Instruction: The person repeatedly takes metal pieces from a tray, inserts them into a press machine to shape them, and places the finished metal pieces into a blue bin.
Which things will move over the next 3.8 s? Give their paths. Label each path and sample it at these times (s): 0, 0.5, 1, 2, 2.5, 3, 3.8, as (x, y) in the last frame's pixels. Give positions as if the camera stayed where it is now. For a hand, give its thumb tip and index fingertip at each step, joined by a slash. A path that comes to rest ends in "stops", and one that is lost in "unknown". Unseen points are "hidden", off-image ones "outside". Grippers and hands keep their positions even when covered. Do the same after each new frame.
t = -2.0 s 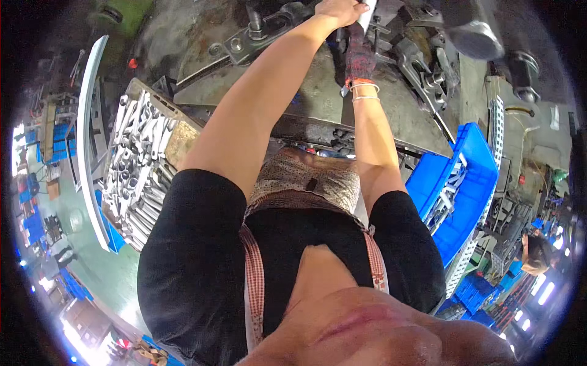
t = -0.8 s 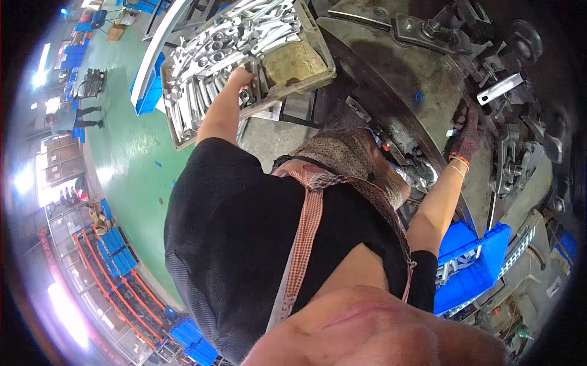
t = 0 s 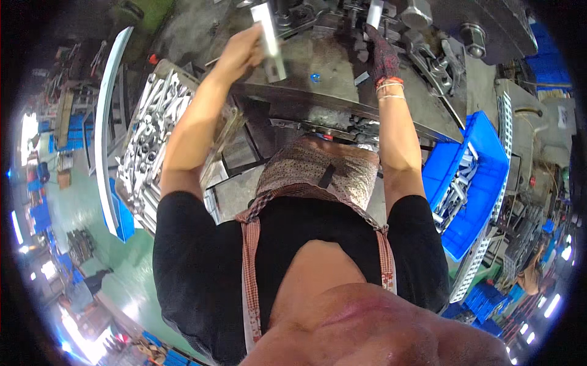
silver metal piece: (374, 14) (492, 118) hidden hidden hidden hidden hidden
silver metal piece: (268, 41) (374, 20) (374, 19) (374, 16) (374, 16) (374, 25) (478, 165)
silver metal piece: hidden hidden hidden hidden (204, 141) (200, 125) (379, 23)
left hand: (263, 25)/(274, 37) outside/(371, 4) outside/(365, 6) (214, 83)/(216, 85) (199, 137)/(200, 147) (187, 115)/(193, 113) outside/(380, 6)
right hand: (371, 30)/(365, 33) (480, 98)/(470, 88) (377, 10)/(366, 5) (363, 44)/(368, 48) (360, 43)/(362, 46) (361, 38)/(359, 34) (474, 121)/(474, 117)

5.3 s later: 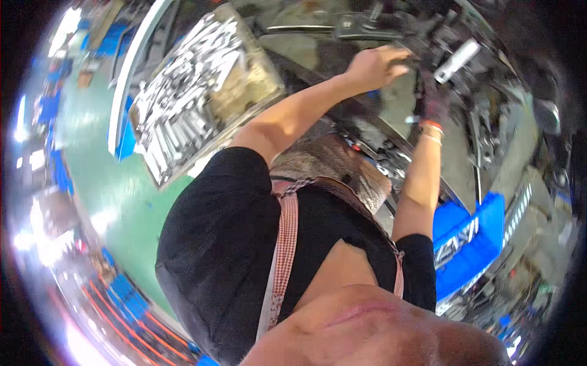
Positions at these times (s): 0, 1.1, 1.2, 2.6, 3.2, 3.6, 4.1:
silver metal piece: (457, 60) (432, 54) (450, 58) hidden hidden hidden hidden
silver metal piece: hidden hidden hidden (408, 52) (381, 16) (379, 20) (434, 50)
left hand: (402, 70)/(405, 55) (203, 57)/(206, 49) (209, 35)/(211, 29) (418, 22)/(410, 36) outside/(383, 8) outside/(383, 9) (418, 37)/(420, 41)
right hand: (425, 74)/(427, 80) (416, 56)/(419, 59) (436, 61)/(423, 66) (452, 157)/(459, 152) (455, 153)/(458, 144) (447, 144)/(455, 136) (448, 136)/(440, 126)

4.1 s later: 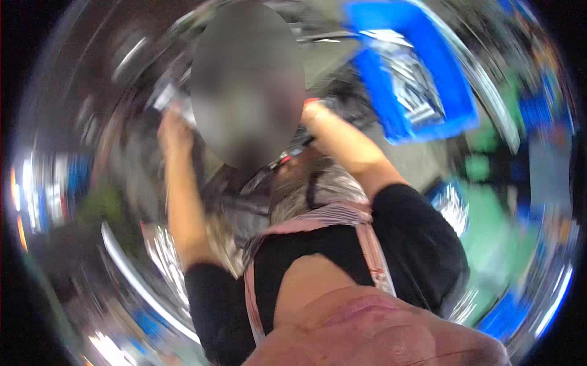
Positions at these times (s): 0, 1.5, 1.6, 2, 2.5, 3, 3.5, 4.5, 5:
silver metal piece: (176, 102) hidden hidden hidden hidden (190, 73) (194, 67) (206, 69) hidden
silver metal piece: hidden hidden hidden hidden hidden hidden hidden (181, 232) (191, 88)
left hand: (172, 111)/(178, 105) (178, 62)/(182, 77) (177, 63)/(182, 79) (183, 61)/(187, 76) (179, 65)/(182, 75) (182, 64)/(185, 74) (189, 234)/(185, 236) (168, 234)/(181, 231) (172, 74)/(180, 83)
right hand: (260, 81)/(253, 87) (192, 86)/(182, 80) (187, 82)/(184, 80) (196, 85)/(190, 75) (205, 87)/(201, 78) (207, 85)/(196, 79) (220, 89)/(218, 90) (212, 92)/(207, 89) (211, 42)/(206, 35)

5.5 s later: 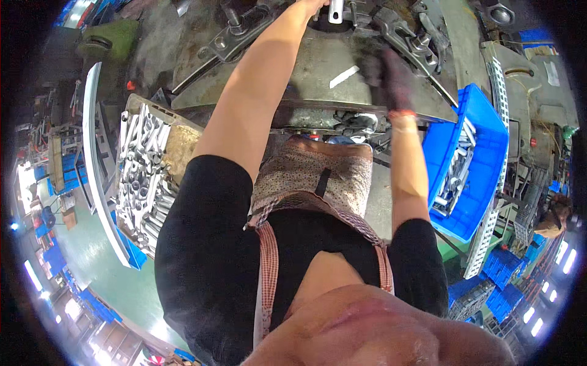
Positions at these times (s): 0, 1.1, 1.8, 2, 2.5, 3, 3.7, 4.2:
silver metal piece: (337, 9) outside outside outside outside (344, 9) (414, 4) hidden
silver metal piece: hidden hidden hidden hidden (164, 125) (170, 133) (330, 1) (334, 8)
left hand: outside outside outside (157, 110)/(151, 110) (166, 137)/(163, 139) (160, 130)/(163, 124) outside outside
right hand: (394, 59)/(383, 55) (328, 26)/(337, 26) (332, 22)/(335, 24) (330, 34)/(331, 33) (337, 35)/(337, 37) (328, 28)/(323, 23) (431, 31)/(421, 29) (357, 39)/(347, 40)

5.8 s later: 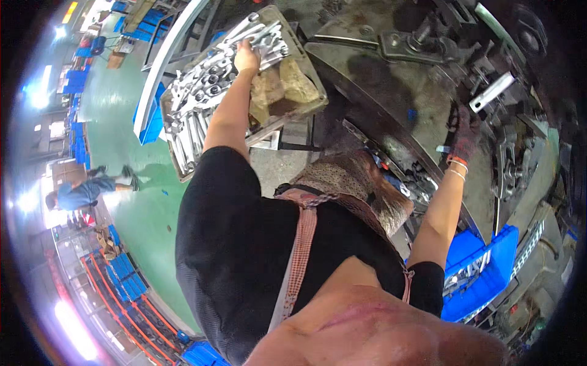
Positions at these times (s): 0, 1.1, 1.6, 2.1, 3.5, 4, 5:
silver metal piece: (492, 92) (491, 96) (532, 227) hidden hidden hidden hidden
silver metal piece: hidden (371, 56) (487, 97) hidden (492, 92) (492, 92) (512, 83)
left hand: (260, 47)/(257, 39) (363, 33)/(376, 39) (497, 80)/(493, 78) (504, 75)/(490, 69) (286, 42)/(296, 42) (252, 66)/(264, 66) (460, 59)/(457, 65)
right hand: (463, 109)/(461, 111) (480, 108)/(476, 108) (520, 233)/(515, 226) (472, 93)/(482, 82) (461, 117)/(465, 116) (464, 110)/(463, 109) (517, 110)/(506, 102)

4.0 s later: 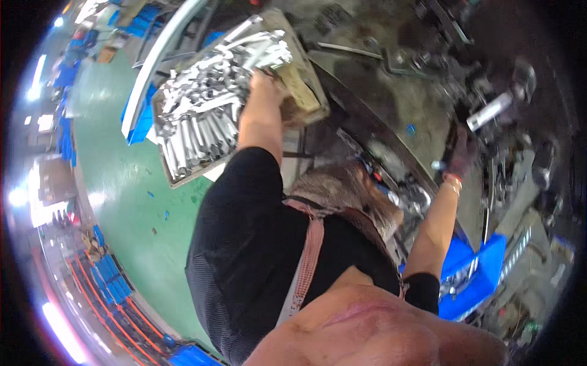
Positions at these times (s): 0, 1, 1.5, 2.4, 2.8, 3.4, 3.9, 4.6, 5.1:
silver metal piece: (489, 111) (513, 111) hidden hidden hidden hidden hidden hidden hidden
silver metal piece: hidden (466, 106) (488, 116) (493, 112) (502, 122) (496, 121) (496, 121) (518, 149) (532, 171)
silver metal piece: hidden hidden hidden hidden hidden hidden hidden (378, 67) (454, 108)
left hand: (255, 70)/(266, 70) (467, 85)/(463, 90) (499, 91)/(490, 91) (501, 104)/(484, 98) (500, 110)/(484, 101) (383, 44)/(389, 47) (253, 55)/(262, 54) (376, 50)/(375, 59) (459, 92)/(456, 101)
right hand: (464, 131)/(462, 131) (516, 137)/(505, 129) (498, 242)/(496, 233) (469, 115)/(479, 105) (477, 119)/(481, 111) (467, 131)/(462, 129) (455, 134)/(454, 129) (469, 122)/(466, 118) (523, 183)/(515, 169)

